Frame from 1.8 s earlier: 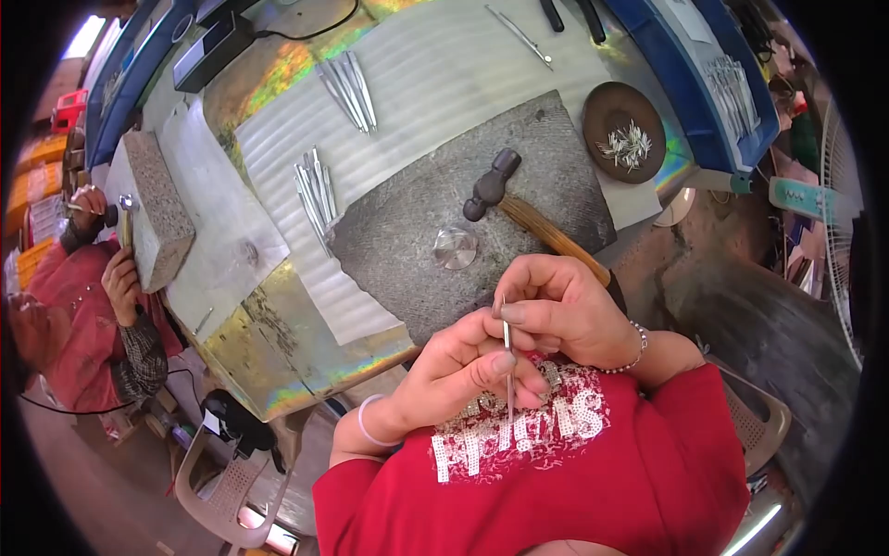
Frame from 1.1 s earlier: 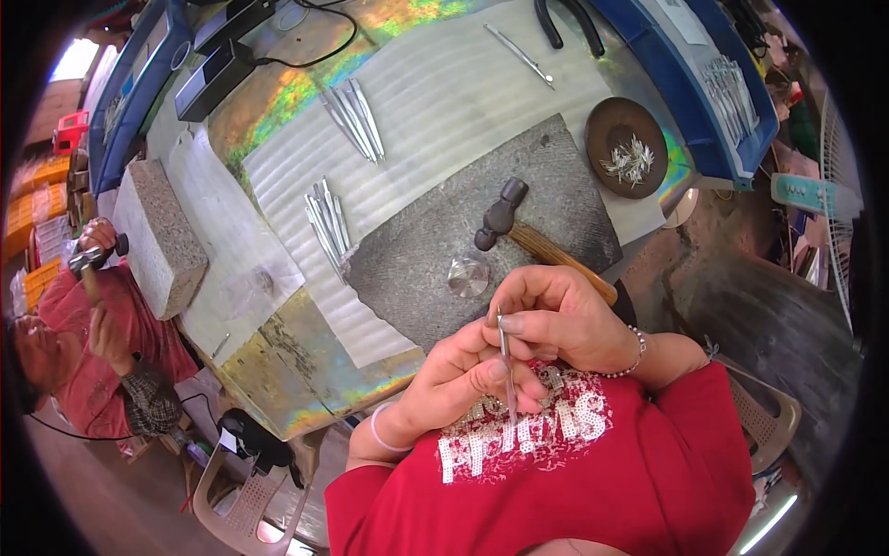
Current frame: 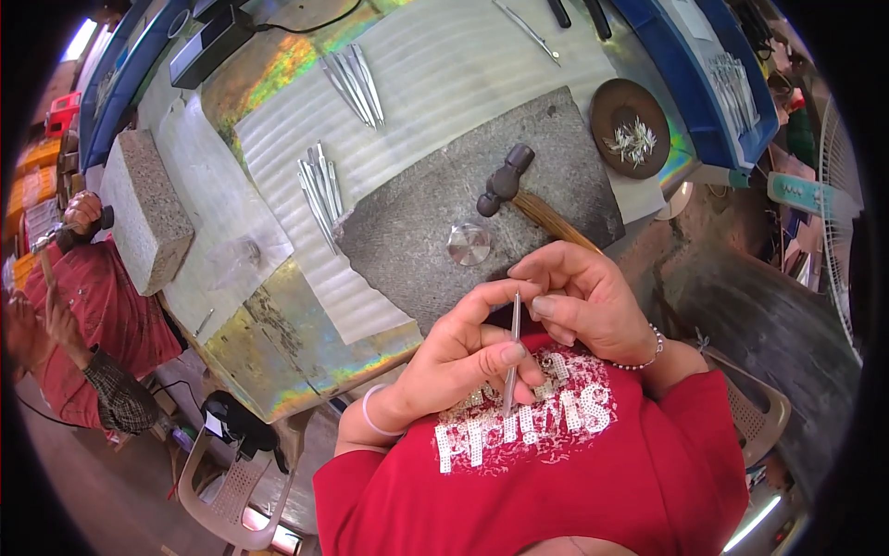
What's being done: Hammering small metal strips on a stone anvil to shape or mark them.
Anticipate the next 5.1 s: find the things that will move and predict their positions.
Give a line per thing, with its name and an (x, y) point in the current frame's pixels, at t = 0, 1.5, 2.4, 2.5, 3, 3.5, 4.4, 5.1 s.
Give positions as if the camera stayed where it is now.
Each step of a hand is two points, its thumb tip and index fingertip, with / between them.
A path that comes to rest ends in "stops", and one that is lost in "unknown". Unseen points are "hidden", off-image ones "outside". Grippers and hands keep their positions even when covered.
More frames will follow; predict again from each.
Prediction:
black pliers: (578, 13) (578, 13) (578, 13) (578, 13) (578, 13) (578, 13) (578, 13) outside
slender silver metal strip: (513, 353) (442, 354) (442, 354) (442, 354) (440, 353) (447, 352) (452, 344) (494, 330)
left hand: (514, 347)/(527, 289) (450, 358)/(442, 307) (455, 355)/(445, 290) (455, 355)/(445, 290) (448, 352)/(444, 290) (455, 349)/(451, 290) (456, 345)/(449, 285) (505, 334)/(499, 262)

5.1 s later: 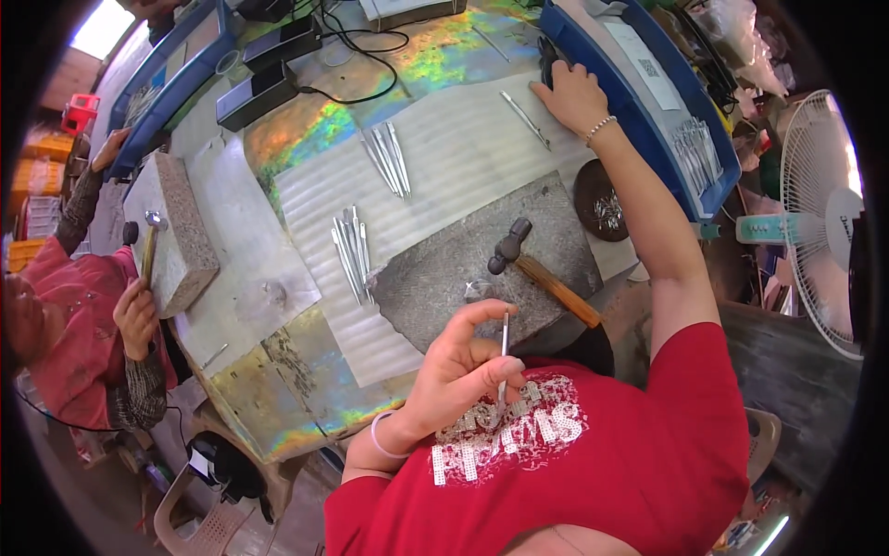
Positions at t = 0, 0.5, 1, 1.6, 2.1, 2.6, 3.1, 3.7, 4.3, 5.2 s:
black pliers: (551, 63) (633, 132) (610, 325) (607, 346) (592, 343) (590, 361) (576, 394) (571, 379) (560, 385) (611, 112)
slender silver metal strip: (503, 361) (511, 358) (570, 365) (573, 377) (560, 371) hidden hidden hidden hidden hidden
left hand: (512, 363)/(505, 309) (521, 357)/(516, 305) (576, 354)/(586, 339) (587, 357)/(594, 354) (573, 348)/(580, 351) (570, 357)/(565, 352) (557, 390)/(552, 409) (539, 377)/(542, 367) (531, 390)/(529, 383) (429, 371)/(431, 368)
right hand: (537, 88)/(561, 75) (663, 128)/(635, 140) (638, 375)/(619, 372) (611, 396)/(608, 383) (589, 377)/(582, 359) (578, 391)/(583, 363) (571, 429)/(577, 388) (562, 413)/(572, 376) (556, 418)/(567, 377) (610, 169)/(632, 142)

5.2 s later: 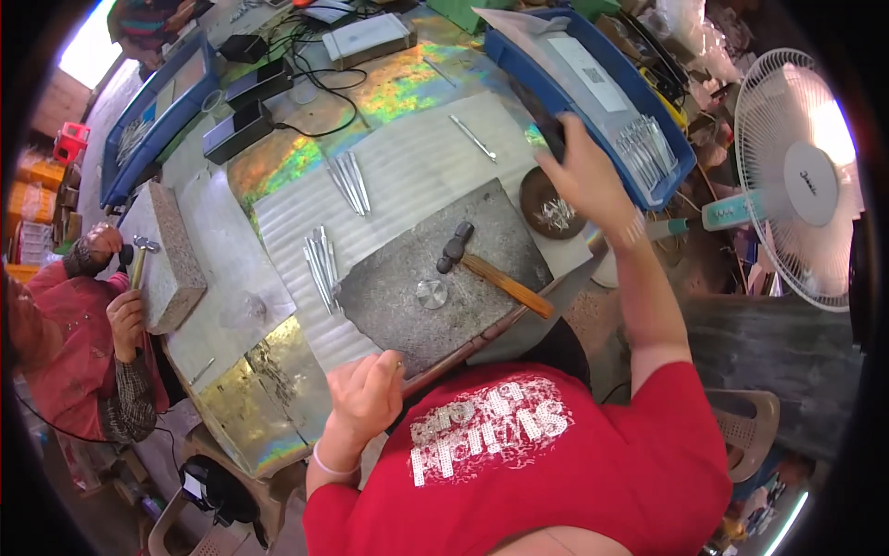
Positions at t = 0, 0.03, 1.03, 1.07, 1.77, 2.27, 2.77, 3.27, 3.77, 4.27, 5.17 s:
ball-peen hammer with wooden handle: (488, 272) (488, 272) (488, 272) (488, 272) (488, 267) (572, 197) (549, 192) (578, 214) (484, 291) stops
black pliers: (545, 122) (531, 107) (516, 102) (516, 101) (521, 109) stops
slender silver metal strip: hidden hidden (363, 349) (363, 346) (395, 355) (345, 344) (358, 350) (377, 323) (397, 322) stops
left hand: (394, 369)/(395, 364) (398, 365)/(398, 360) (369, 352)/(372, 343) (368, 350)/(371, 340) (379, 334)/(391, 293) (380, 336)/(391, 315) (391, 330)/(399, 318) (400, 329)/(406, 317) (407, 330)/(422, 320) stops
right hand: (548, 173)/(568, 146) (534, 144)/(558, 120) (514, 125)/(531, 114) (514, 125)/(531, 115) (508, 285)/(502, 259) (566, 208)/(569, 203) (554, 204)/(563, 198) (552, 240)/(555, 236) (467, 341)/(450, 322) (465, 337)/(451, 314) (457, 333)/(453, 310)

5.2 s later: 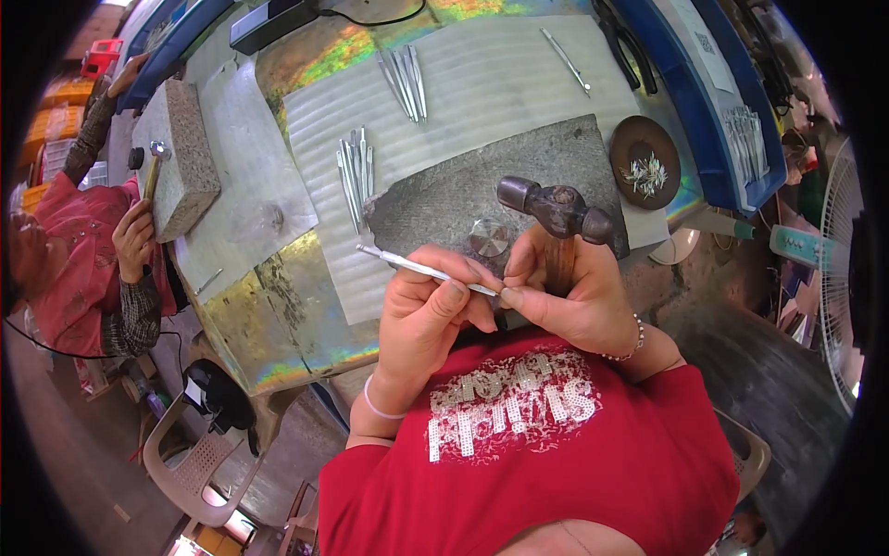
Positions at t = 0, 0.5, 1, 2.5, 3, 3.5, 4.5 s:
ball-peen hammer with wooden handle: (558, 246) (555, 226) (543, 201) (570, 219) (554, 310) (574, 266) (582, 322)
slender silver metal strip: (428, 271) (403, 273) (413, 259) (432, 258) (468, 263) (503, 268) (499, 257)
left hand: (451, 284)/(465, 273) (433, 278)/(441, 269) (456, 258)/(462, 252) (467, 247)/(472, 244) (489, 276)/(497, 253) (477, 263)/(497, 255) (497, 258)/(495, 250)
right hand: (509, 299)/(511, 267) (513, 265)/(512, 224) (529, 237)/(521, 188) (555, 253)/(545, 207) (526, 332)/(508, 283) (561, 315)/(553, 248) (613, 348)/(590, 294)

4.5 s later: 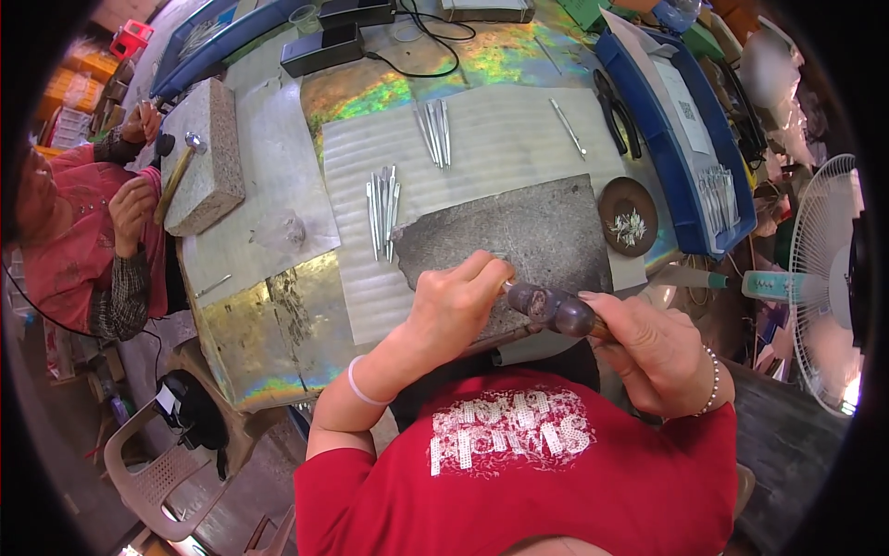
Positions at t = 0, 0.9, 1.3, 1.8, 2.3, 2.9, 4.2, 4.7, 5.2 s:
ball-peen hammer with wooden handle: (583, 321) (603, 344) (582, 246) (556, 242) stops
slender silver metal strip: (506, 286) (510, 286) (423, 245) (444, 261) (450, 278) (527, 310) (540, 347) (545, 334) (545, 307)
silver metal strip with rounded tip: (568, 128) (568, 128) (568, 128) (571, 123) (594, 132) (558, 299) (553, 334) (551, 330) (556, 302)
left hand: (503, 288)/(503, 279) (485, 285)/(501, 278) (437, 244)/(465, 258) (485, 270)/(470, 219) (473, 268)/(482, 247) (524, 318)/(527, 299) (550, 328)/(537, 324) (564, 313)/(540, 313) (559, 296)/(541, 292)
right hand: (606, 350)/(591, 293) (625, 362)/(610, 315) (595, 275)/(590, 231) (588, 154)/(588, 139) (592, 124)/(588, 117) (552, 302)/(548, 295) (554, 284)/(561, 294) (558, 267)/(563, 278) (567, 238)/(567, 256)

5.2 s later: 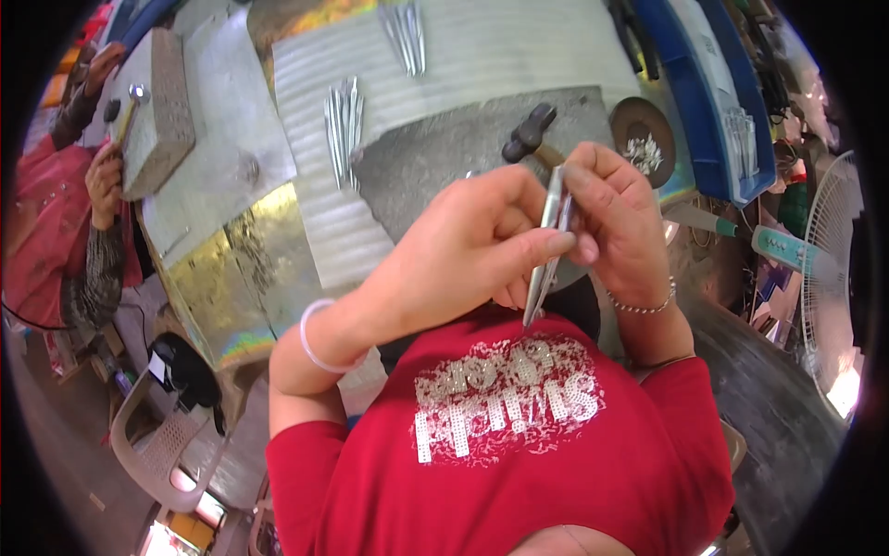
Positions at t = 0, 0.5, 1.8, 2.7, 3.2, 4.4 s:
ball-peen hammer with wooden handle: (549, 154) (549, 154) (549, 154) (557, 180) (565, 198) (622, 127)
slender silver metal strip: (542, 246) (425, 202) (504, 257) (420, 45) stops
silver metal strip with rounded tip: (557, 245) (572, 21) (565, 40) stops
slender silver metal strip: hidden hidden hidden hidden (331, 138) (380, 231)
left hand: (561, 238)/(538, 231) (394, 190)/(391, 184) (508, 263)/(503, 251) (314, 81)/(321, 56) (321, 144)/(314, 117) (381, 232)/(381, 217)
right hand: (572, 164)/(571, 186) (572, 28)/(570, 2) (506, 216)/(494, 208) (582, 209)/(588, 175) (583, 229)/(582, 185) (632, 147)/(640, 145)

